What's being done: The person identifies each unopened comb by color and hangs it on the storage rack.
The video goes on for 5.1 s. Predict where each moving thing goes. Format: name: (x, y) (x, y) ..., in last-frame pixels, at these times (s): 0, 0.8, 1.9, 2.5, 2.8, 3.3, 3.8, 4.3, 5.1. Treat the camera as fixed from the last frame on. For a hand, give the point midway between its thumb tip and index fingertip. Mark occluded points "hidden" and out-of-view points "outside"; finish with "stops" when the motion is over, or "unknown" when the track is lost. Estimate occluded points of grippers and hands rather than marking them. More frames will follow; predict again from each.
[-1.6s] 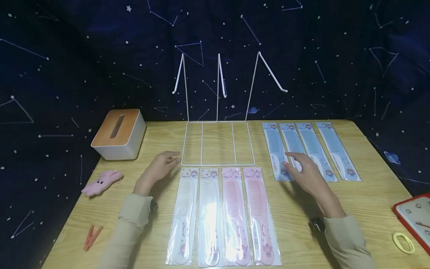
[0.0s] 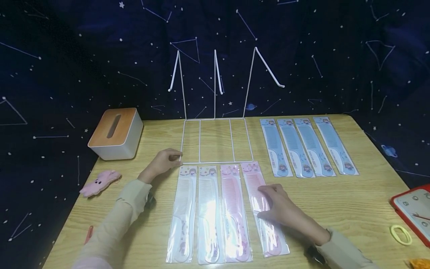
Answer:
pink comb in packaging: (263, 208) (260, 192) (194, 135) (186, 111) (183, 100) (180, 103) stops
right hand: (263, 201) (261, 184) (205, 138) (198, 118) (199, 117) (219, 139) (234, 193) (236, 204) (241, 199)

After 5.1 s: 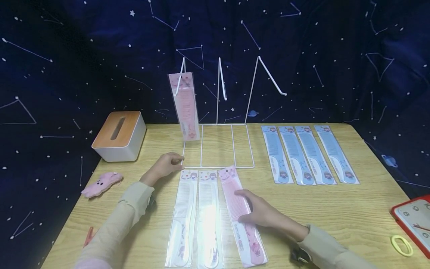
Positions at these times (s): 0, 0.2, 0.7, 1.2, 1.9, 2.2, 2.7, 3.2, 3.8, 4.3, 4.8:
pink comb in packaging: (241, 214) (244, 211) (220, 158) (200, 138) (187, 121) (184, 118) (182, 111) stops
white comb in packaging: (210, 218) (210, 218) (210, 218) (210, 218) (210, 218) (210, 218) (210, 218) (210, 218) (210, 218) (222, 210) (227, 208)
right hand: (241, 204) (243, 200) (229, 160) (212, 139) (198, 126) (196, 126) (200, 135) (212, 176) (207, 206) (221, 202) (226, 197)

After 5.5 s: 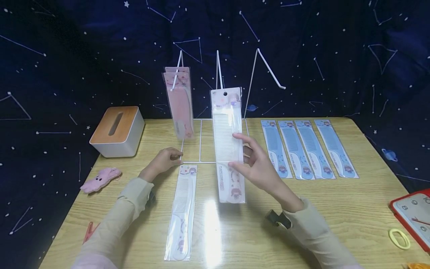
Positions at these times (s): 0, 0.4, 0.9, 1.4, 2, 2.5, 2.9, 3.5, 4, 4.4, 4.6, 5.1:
white comb in packaging: (228, 146) (223, 135) (218, 105) (220, 100) stops
white comb in packaging: (182, 211) (182, 211) (182, 211) (182, 211) (182, 211) (182, 211) (193, 214) (213, 211) (216, 207) (217, 172) (222, 154) (222, 140)
right hand: (236, 151) (231, 138) (224, 114) (226, 116) (215, 155) (190, 190) (195, 197) (206, 198) (213, 187) (224, 160) (233, 146) (232, 130)

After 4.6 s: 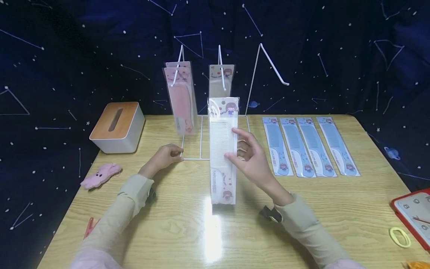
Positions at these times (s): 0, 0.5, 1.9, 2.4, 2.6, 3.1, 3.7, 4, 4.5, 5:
white comb in packaging: (223, 151) (223, 137) (221, 105) stops
blue comb in packaging: (337, 146) (337, 146) (337, 146) (337, 146) (336, 144) (336, 145) (342, 146) (346, 133) (319, 122) (296, 134)
right hand: (234, 143) (234, 127) (282, 128) (329, 133) (334, 140) (339, 148) (344, 148) (348, 134) (323, 128) (299, 147)

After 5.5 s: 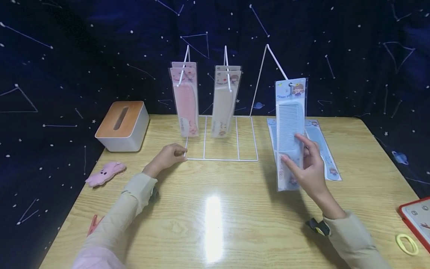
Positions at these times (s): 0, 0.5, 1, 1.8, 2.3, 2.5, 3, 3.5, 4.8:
blue comb in packaging: (290, 134) (272, 105) (271, 95) (265, 93) stops
blue comb in packaging: (323, 149) (323, 149) (323, 149) (320, 149) (322, 149) (322, 149) (327, 147) (323, 130) (275, 106)
right hand: (293, 146) (277, 116) (275, 113) (325, 136) (331, 152) (332, 152) (333, 148) (328, 136) (280, 119)

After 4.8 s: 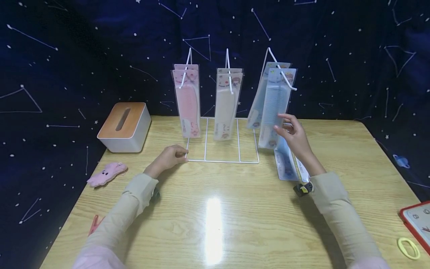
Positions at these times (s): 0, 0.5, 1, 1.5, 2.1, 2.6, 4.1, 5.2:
blue comb in packaging: (276, 108) (272, 101) (268, 102) stops
blue comb in packaging: (304, 171) (304, 171) (304, 171) (303, 152) (309, 155) (314, 144) (274, 109) (273, 107)
right hand: (280, 121) (281, 119) (302, 137) (302, 151) (309, 153) (316, 144) (276, 123) (284, 150)

